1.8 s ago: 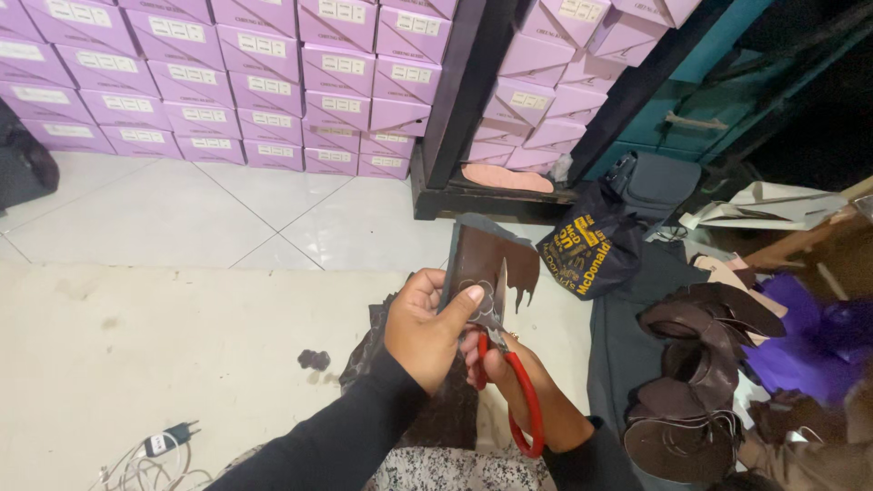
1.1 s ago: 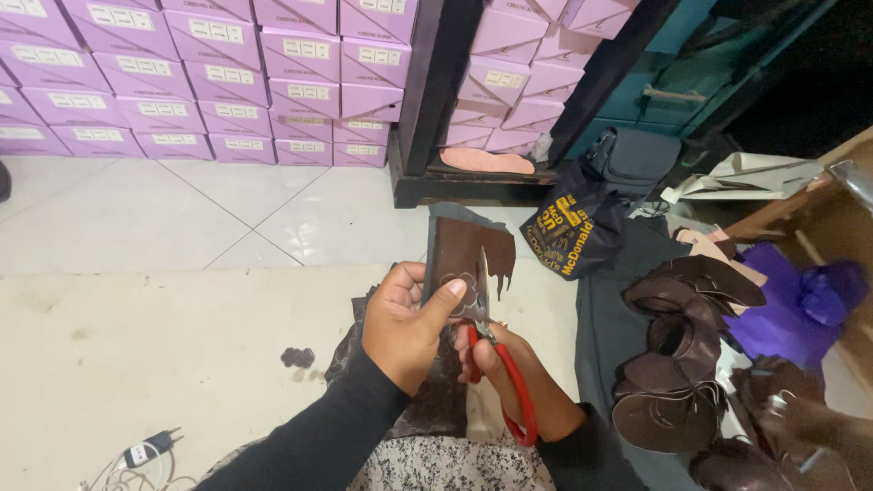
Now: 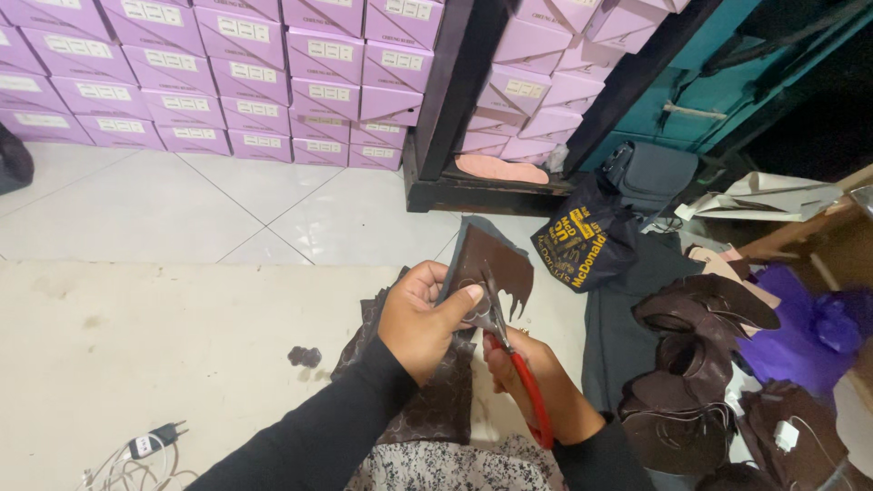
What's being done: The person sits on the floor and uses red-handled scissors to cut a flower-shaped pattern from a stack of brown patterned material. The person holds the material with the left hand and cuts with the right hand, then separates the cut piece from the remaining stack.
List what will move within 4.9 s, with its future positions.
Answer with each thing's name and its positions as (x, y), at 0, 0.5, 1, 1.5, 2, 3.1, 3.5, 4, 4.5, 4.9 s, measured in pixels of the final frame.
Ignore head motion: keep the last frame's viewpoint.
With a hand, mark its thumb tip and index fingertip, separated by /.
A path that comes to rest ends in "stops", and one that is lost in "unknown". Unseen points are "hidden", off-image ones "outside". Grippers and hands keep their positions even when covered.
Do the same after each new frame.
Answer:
red-handled scissors: (505, 342) (509, 353) (514, 351) (506, 344) (507, 346) (500, 352) (499, 351) (491, 340) (486, 346) (481, 371)
folded brown material with flower outline: (486, 267) (498, 272) (486, 274) (481, 269) (479, 270) (475, 286) (476, 284) (479, 273) (468, 277) (474, 304)
left hand: (474, 290)/(467, 284) (479, 303)/(476, 295) (489, 310)/(495, 288) (485, 307)/(489, 285) (483, 306)/(488, 283) (464, 312)/(474, 300) (464, 309)/(473, 296) (462, 296)/(465, 288) (456, 289)/(460, 289) (454, 317)/(459, 318)
right hand: (492, 352)/(488, 363) (506, 366)/(479, 361) (497, 381)/(484, 363) (494, 367)/(484, 359) (492, 367)/(488, 363) (488, 381)/(497, 381) (486, 371)/(497, 382) (488, 370)/(480, 372) (479, 370)/(476, 377) (464, 395)/(457, 390)

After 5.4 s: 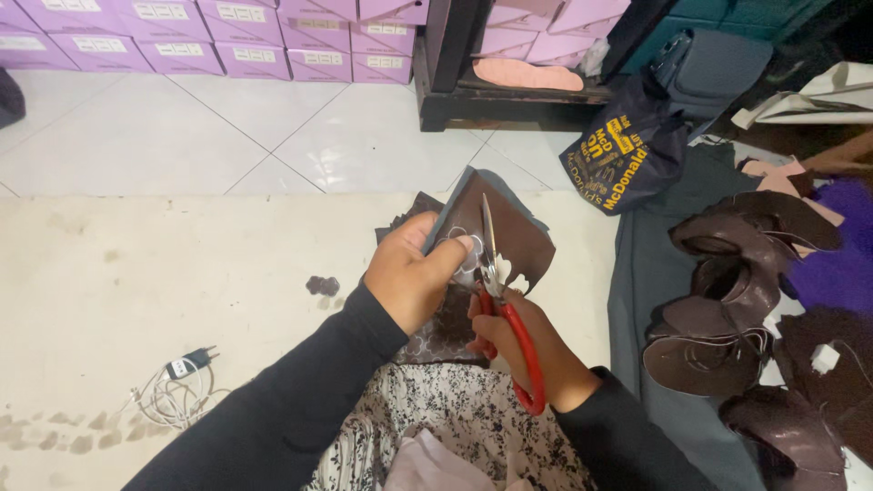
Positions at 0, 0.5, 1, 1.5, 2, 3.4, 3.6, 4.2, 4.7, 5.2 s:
red-handled scissors: (496, 297) (498, 296) (498, 329) (500, 344) (500, 282) (490, 242) (493, 243) (491, 248) stops
folded brown material with flower outline: (488, 228) (491, 231) (489, 265) (493, 277) (492, 227) (482, 188) (484, 187) (480, 189) (484, 193) (482, 196)
left hand: (464, 240)/(474, 240) (470, 244)/(479, 244) (473, 277)/(475, 287) (472, 294)/(485, 290) (477, 240)/(482, 240) (461, 197)/(467, 196) (462, 197)/(468, 198) (456, 202)/(463, 202) (454, 207)/(464, 206) (449, 205)/(460, 201)
right hand: (479, 323)/(471, 319) (482, 322)/(472, 317) (482, 351)/(460, 354) (481, 367)/(474, 369) (490, 305)/(475, 308) (481, 263)/(474, 271) (485, 267)/(472, 270) (482, 271)/(482, 283) (486, 279)/(490, 290) (483, 279)/(489, 288)

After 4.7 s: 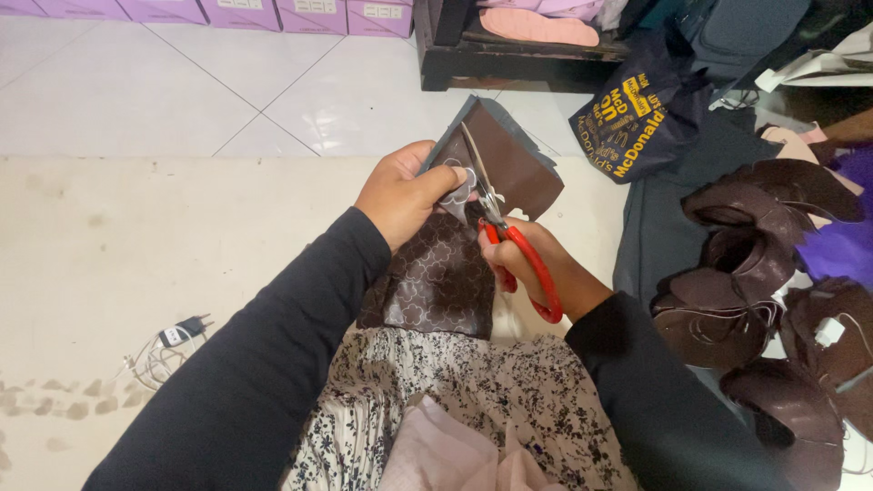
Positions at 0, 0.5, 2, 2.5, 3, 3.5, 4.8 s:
red-handled scissors: (499, 222) (497, 223) (500, 223) (499, 229) (499, 230) (502, 222) (493, 240)
folded brown material with flower outline: (491, 157) (488, 160) (500, 160) (498, 170) (498, 172) (501, 165) (480, 181)
left hand: (459, 171)/(469, 171) (454, 170)/(465, 166) (471, 178)/(478, 172) (466, 189)/(475, 184) (461, 186)/(468, 182) (473, 181)/(480, 175) (457, 184)/(461, 177)
right hand: (491, 250)/(495, 261) (488, 249)/(494, 259) (487, 244)/(491, 259) (488, 253)/(501, 268) (491, 254)/(504, 271) (489, 246)/(496, 261) (486, 250)/(464, 276)

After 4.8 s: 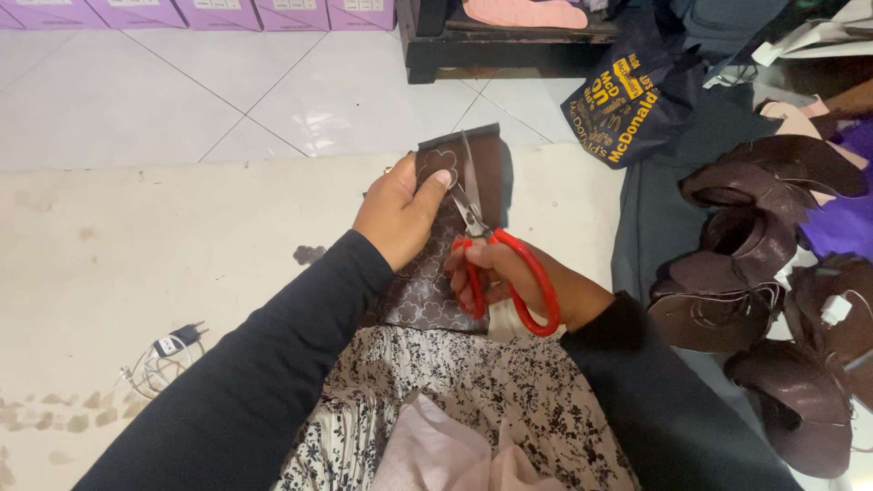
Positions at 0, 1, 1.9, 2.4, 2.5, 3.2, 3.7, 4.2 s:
red-handled scissors: (482, 235) (488, 222) (493, 228) (493, 229) (493, 229) (488, 221) (489, 207) (487, 201)
folded brown material with flower outline: (465, 175) (477, 175) (479, 179) (475, 179) (476, 180) (477, 180) (478, 159) (475, 151)
left hand: (442, 178)/(447, 171) (453, 180)/(465, 184) (453, 185)/(462, 189) (452, 188)/(461, 189) (451, 188)/(461, 188) (454, 180)/(449, 180) (457, 165)/(458, 162) (454, 159)/(454, 155)
right hand: (474, 245)/(453, 272) (479, 245)/(477, 257) (482, 251)/(490, 262) (483, 250)/(493, 263) (482, 251)/(492, 262) (480, 249)/(490, 260) (479, 234)/(473, 238) (479, 230)/(475, 234)

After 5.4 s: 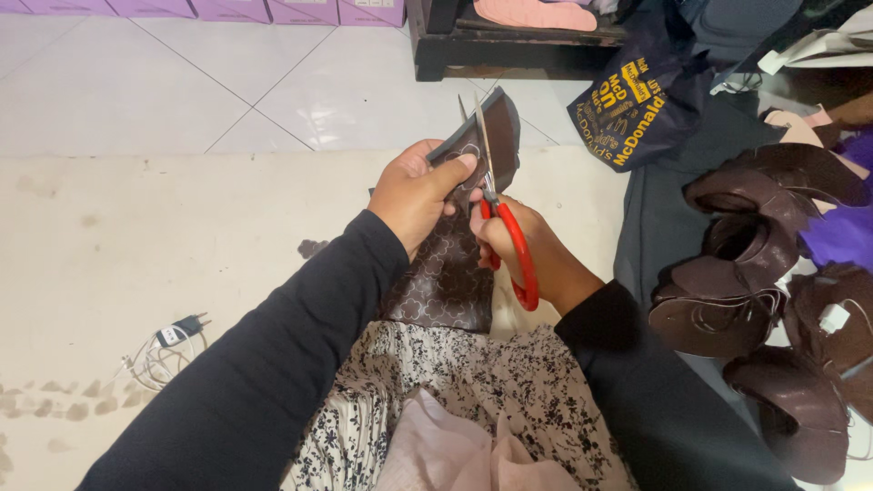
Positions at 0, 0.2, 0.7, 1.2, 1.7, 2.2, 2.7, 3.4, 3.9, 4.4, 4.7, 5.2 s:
red-handled scissors: (492, 200) (492, 200) (490, 204) (492, 206) (494, 210) (493, 214) (495, 220) (499, 208) (494, 206) (488, 198) (476, 167) (475, 168)
folded brown material with flower outline: (482, 140) (480, 140) (478, 146) (479, 148) (472, 158) (471, 160) (460, 169) (459, 160) (454, 160) (450, 146) (446, 113) (443, 115)
left hand: (469, 160)/(469, 155) (468, 160)/(468, 158) (468, 157)/(470, 159) (469, 160)/(473, 166) (464, 165)/(469, 163) (462, 170)/(465, 169) (455, 178)/(459, 177) (464, 165)/(467, 158) (459, 160)/(463, 164) (457, 148)/(457, 156) (458, 117)/(458, 116) (447, 116)/(450, 119)
right hand: (480, 222)/(473, 227) (481, 224)/(474, 231) (484, 229)/(470, 221) (482, 230)/(480, 237) (486, 236)/(491, 247) (484, 235)/(489, 249) (490, 244)/(501, 257) (489, 230)/(494, 245) (485, 231)/(495, 247) (480, 221)/(491, 238) (461, 188)/(465, 208) (462, 192)/(464, 206)

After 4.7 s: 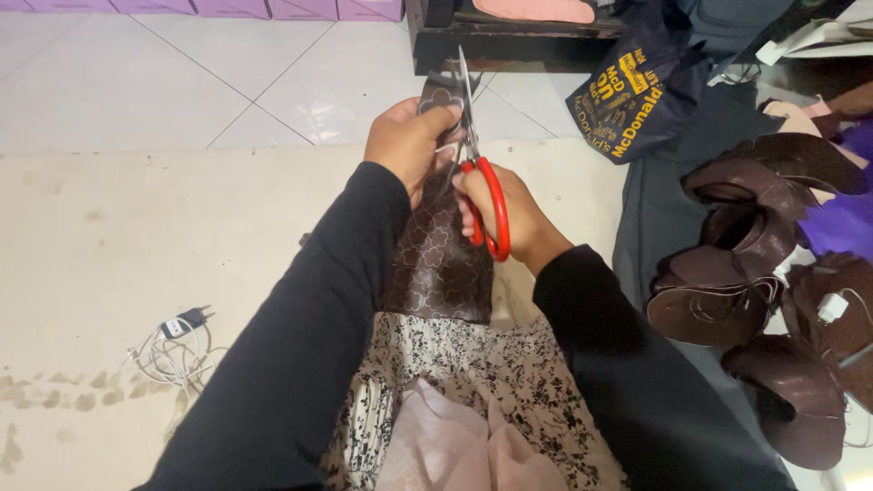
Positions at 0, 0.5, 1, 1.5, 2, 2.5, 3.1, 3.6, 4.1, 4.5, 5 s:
red-handled scissors: (475, 157) (473, 158) (480, 163) (481, 161) (484, 169) (486, 173) stops
folded brown material with flower outline: (445, 104) (441, 106) (448, 107) (449, 107) (447, 112) (444, 117) (441, 125) (442, 125) (444, 124) stops
left hand: (456, 108)/(456, 107) (445, 106)/(449, 110) (453, 113)/(457, 117) (453, 111)/(457, 118) (448, 118)/(453, 125) (447, 122)/(451, 125) (444, 128)/(448, 134) (445, 130)/(450, 134) (445, 131)/(449, 134) (455, 137)/(458, 143) (452, 133)/(455, 142)
right hand: (460, 178)/(464, 198) (461, 182)/(463, 196) (470, 186)/(469, 198) (470, 182)/(471, 199) (473, 192)/(475, 205) (482, 199)/(485, 212) (481, 201)/(488, 216) (481, 202)/(489, 218) (479, 203)/(489, 221) (482, 203)/(484, 217) (484, 200)/(491, 217)

